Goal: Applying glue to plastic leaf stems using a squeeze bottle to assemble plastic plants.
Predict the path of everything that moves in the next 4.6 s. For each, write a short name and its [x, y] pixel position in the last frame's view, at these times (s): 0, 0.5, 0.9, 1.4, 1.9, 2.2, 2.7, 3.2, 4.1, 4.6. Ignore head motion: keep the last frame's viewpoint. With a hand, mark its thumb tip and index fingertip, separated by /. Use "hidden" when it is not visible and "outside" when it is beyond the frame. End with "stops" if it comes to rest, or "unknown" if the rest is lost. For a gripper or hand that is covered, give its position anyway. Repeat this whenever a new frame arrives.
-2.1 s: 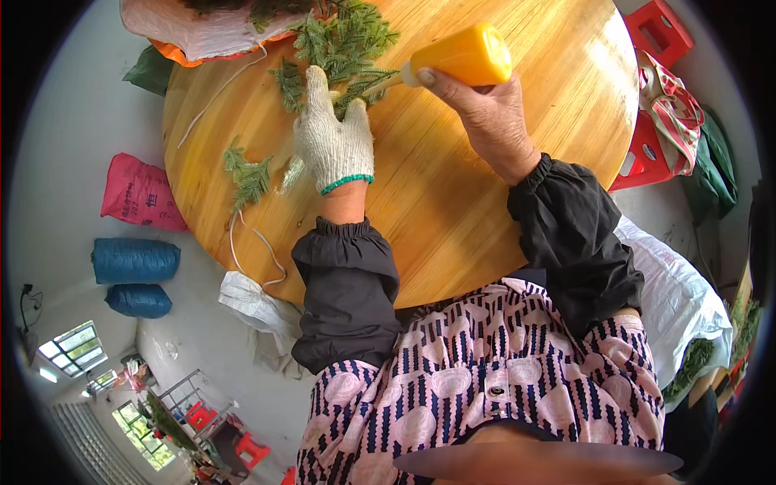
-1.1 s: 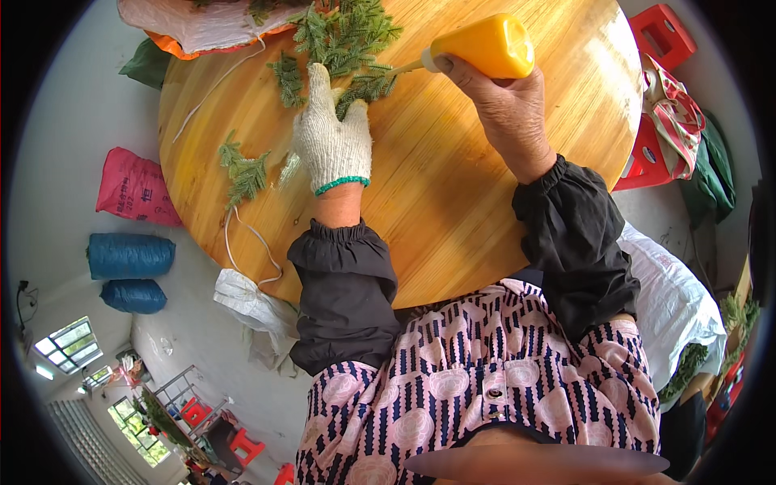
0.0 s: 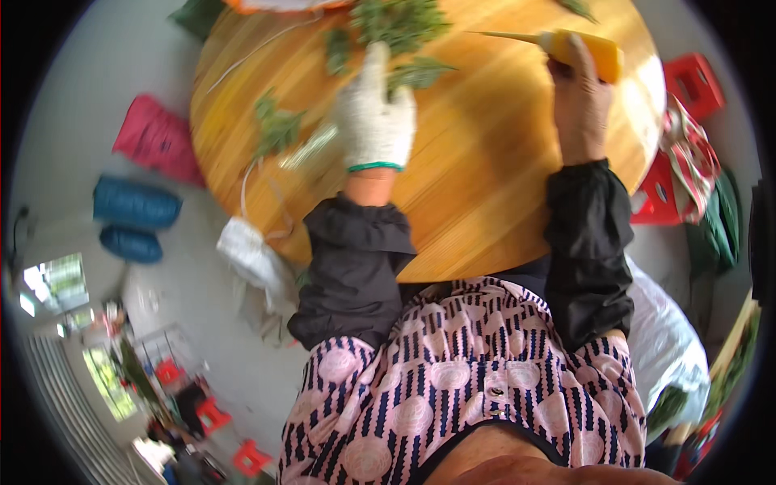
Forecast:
yellow squeeze glue bottle: [584, 55] [577, 46] [579, 54] [572, 50] [563, 61] [517, 81] [525, 85] [578, 77] [574, 152] [573, 163]
green plastic leaf sprig: [418, 73] [240, 291] hidden hidden hidden hidden hidden hidden hidden hidden
green plastic leaf sprig: [279, 131] [279, 131] [279, 131] [364, 113] [397, 121] [403, 112] [409, 114] [431, 110] [445, 145] [446, 144]
left hand: [397, 90]/[381, 51] [240, 312]/[223, 302] [252, 177]/[234, 154] [344, 135]/[340, 90] [350, 141]/[323, 111] [396, 132]/[358, 97] [409, 136]/[356, 100] [397, 148]/[407, 114] [419, 162]/[393, 121] [428, 158]/[393, 117]
right hand: [578, 42]/[576, 36] [568, 32]/[564, 29] [568, 42]/[565, 38] [565, 36]/[562, 33] [551, 56]/[546, 44] [498, 91]/[492, 76] [485, 103]/[488, 72] [572, 69]/[562, 53] [552, 160]/[558, 122] [544, 168]/[557, 129]

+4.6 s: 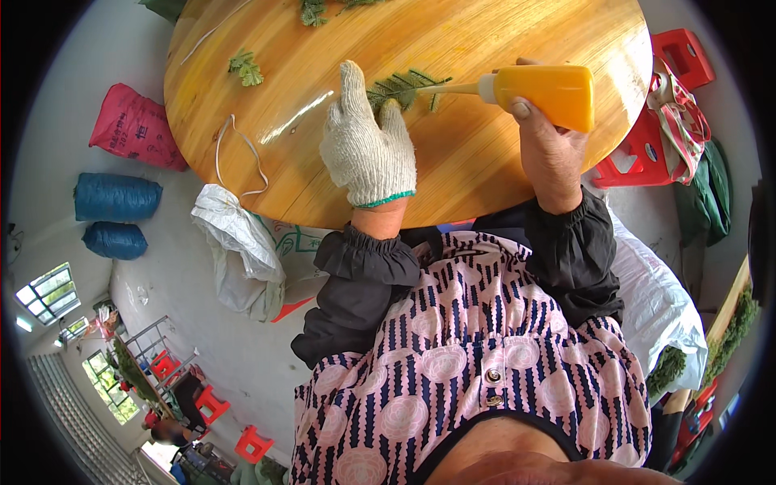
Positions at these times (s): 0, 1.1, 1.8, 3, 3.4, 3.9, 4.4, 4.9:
yellow squeeze glue bottle: [542, 95] [463, 92] [485, 91] [519, 86] [540, 85] [557, 91] [572, 94] [613, 102]
green plastic leaf sprig: [404, 89] [392, 85] [391, 86] [395, 88] [402, 85] [407, 85] [410, 86] [425, 45]
left hand: [389, 108]/[347, 68] [390, 118]/[325, 78] [390, 117]/[323, 78] [391, 116]/[333, 76] [391, 113]/[335, 74] [389, 117]/[334, 78] [389, 117]/[334, 77] [413, 65]/[376, 31]
right hand: [509, 100]/[521, 62] [420, 125]/[442, 73] [438, 127]/[446, 77] [474, 107]/[486, 68] [500, 98]/[511, 65] [522, 101]/[535, 70] [543, 96]/[554, 73] [617, 95]/[609, 81]

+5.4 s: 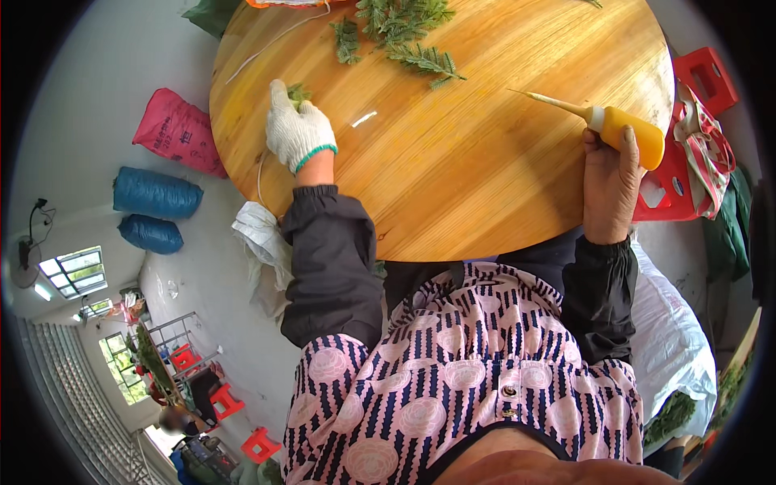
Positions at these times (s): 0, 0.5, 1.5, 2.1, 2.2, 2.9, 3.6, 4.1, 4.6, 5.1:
yellow squeeze glue bottle: [629, 136] [630, 132] [538, 160] [537, 169] [543, 170] [555, 163] [564, 158] [584, 174] [603, 185] [613, 196]
green plastic leaf sprig: [297, 95] [438, 143] [448, 170] [450, 159] [449, 158] [448, 158] [452, 157] [477, 152] stops
left hand: [303, 105]/[277, 86] [390, 185]/[422, 158] [416, 182]/[392, 138] [432, 177]/[413, 143] [430, 177]/[411, 143] [430, 177]/[411, 143] [425, 180]/[403, 143] [468, 170]/[451, 131] [466, 171]/[452, 131] [460, 169]/[447, 130]
right hand: [628, 128]/[632, 113] [630, 126]/[630, 107] [494, 184]/[508, 133] [494, 192]/[506, 146] [498, 193]/[511, 147] [513, 182]/[526, 141] [521, 177]/[534, 139] [541, 185]/[555, 151] [563, 191]/[580, 161] [576, 199]/[594, 171]

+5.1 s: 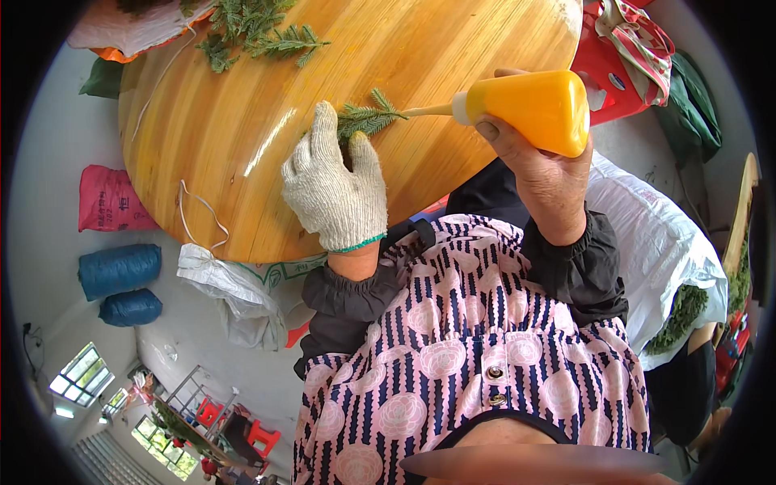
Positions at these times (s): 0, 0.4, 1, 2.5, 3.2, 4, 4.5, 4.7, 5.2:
yellow squeeze glue bottle: [529, 108] [614, 112] [625, 114] outside outside [352, 71] [362, 27] outside outside
green plastic leaf sprig: [289, 42] [289, 42] [323, 19] hidden hidden hidden hidden hidden hidden
green plastic leaf sprig: [367, 119] [381, 69] [375, 50] hidden hidden hidden hidden hidden hidden
green plastic leaf sprig: [217, 51] [217, 51] [217, 51] [217, 51] [269, 113] [284, 92] stops
left hand: [355, 141]/[325, 107] [371, 87]/[345, 50] [308, 32]/[313, 8] [184, 94]/[168, 86] [243, 154]/[224, 114] [276, 139]/[228, 118] [278, 138]/[236, 117] [278, 137]/[237, 117] [270, 142]/[229, 116]
right hand: [483, 126]/[495, 87] [600, 108]/[605, 80] [623, 108]/[620, 90] outside outside [327, 147]/[292, 60] [335, 110]/[302, 41] [332, 73]/[310, 12] [344, 26]/outside

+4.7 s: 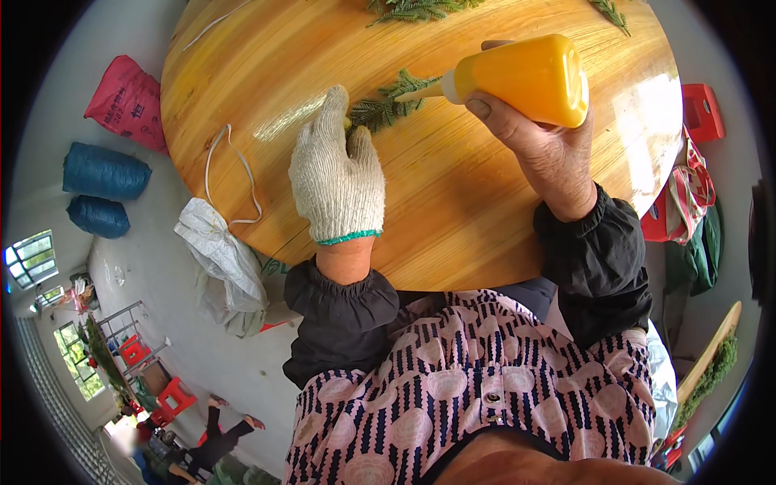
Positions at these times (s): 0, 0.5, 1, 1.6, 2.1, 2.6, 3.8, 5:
yellow squeeze glue bottle: [521, 79] [531, 61] [534, 46] [554, 42] [595, 36] [587, 30] hidden [506, 73]
green plastic leaf sprig: [388, 103] [395, 101] [411, 91] [414, 89] [344, 62] hidden hidden hidden
left hand: [361, 133]/[339, 95] [352, 133]/[337, 90] [399, 104]/[396, 60] [390, 105]/[388, 63] [312, 83]/[318, 41] outside [378, 155]/[396, 112] [398, 138]/[363, 101]
right hand: [469, 110]/[476, 60] [490, 84]/[494, 50] [497, 54]/[506, 30] [518, 44]/[527, 18] [578, 28]/[560, 22] [566, 21]/[552, 18] [559, 6]/[555, 3] [477, 129]/[479, 43]

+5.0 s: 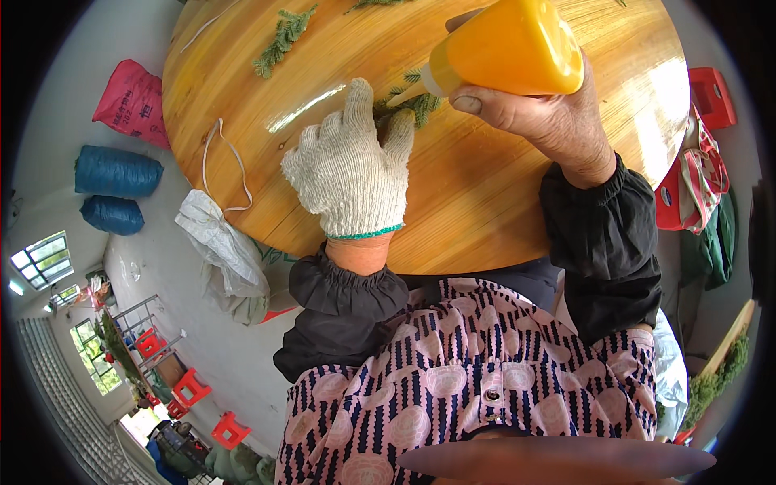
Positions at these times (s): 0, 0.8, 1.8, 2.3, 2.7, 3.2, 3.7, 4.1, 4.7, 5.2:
yellow squeeze glue bottle: [506, 51] [539, 44] [550, 21] [572, 13] [596, 13] [624, 11] [614, 7] [612, 10] [601, 14] [590, 73]
green plastic leaf sprig: [410, 102] [413, 96] [434, 82] [440, 81] [446, 80] [420, 79] hidden hidden hidden hidden
green plastic leaf sprig: hidden hidden hidden hidden hidden hidden hidden outside [401, 55] [401, 55]
left hand: [399, 123]/[360, 86] [397, 123]/[363, 91] [434, 99]/[418, 56] [432, 100]/[422, 60] [435, 103]/[425, 60] [404, 97]/[403, 54] outside [317, 21]/outside [385, 57]/[387, 1] [392, 79]/[360, 23]
right hand: [475, 113]/[475, 19] [491, 104]/[498, 12] [506, 46]/outside [540, 16]/outside [572, 11]/outside [611, 5]/outside outside outside outside [570, 71]/[565, 55]

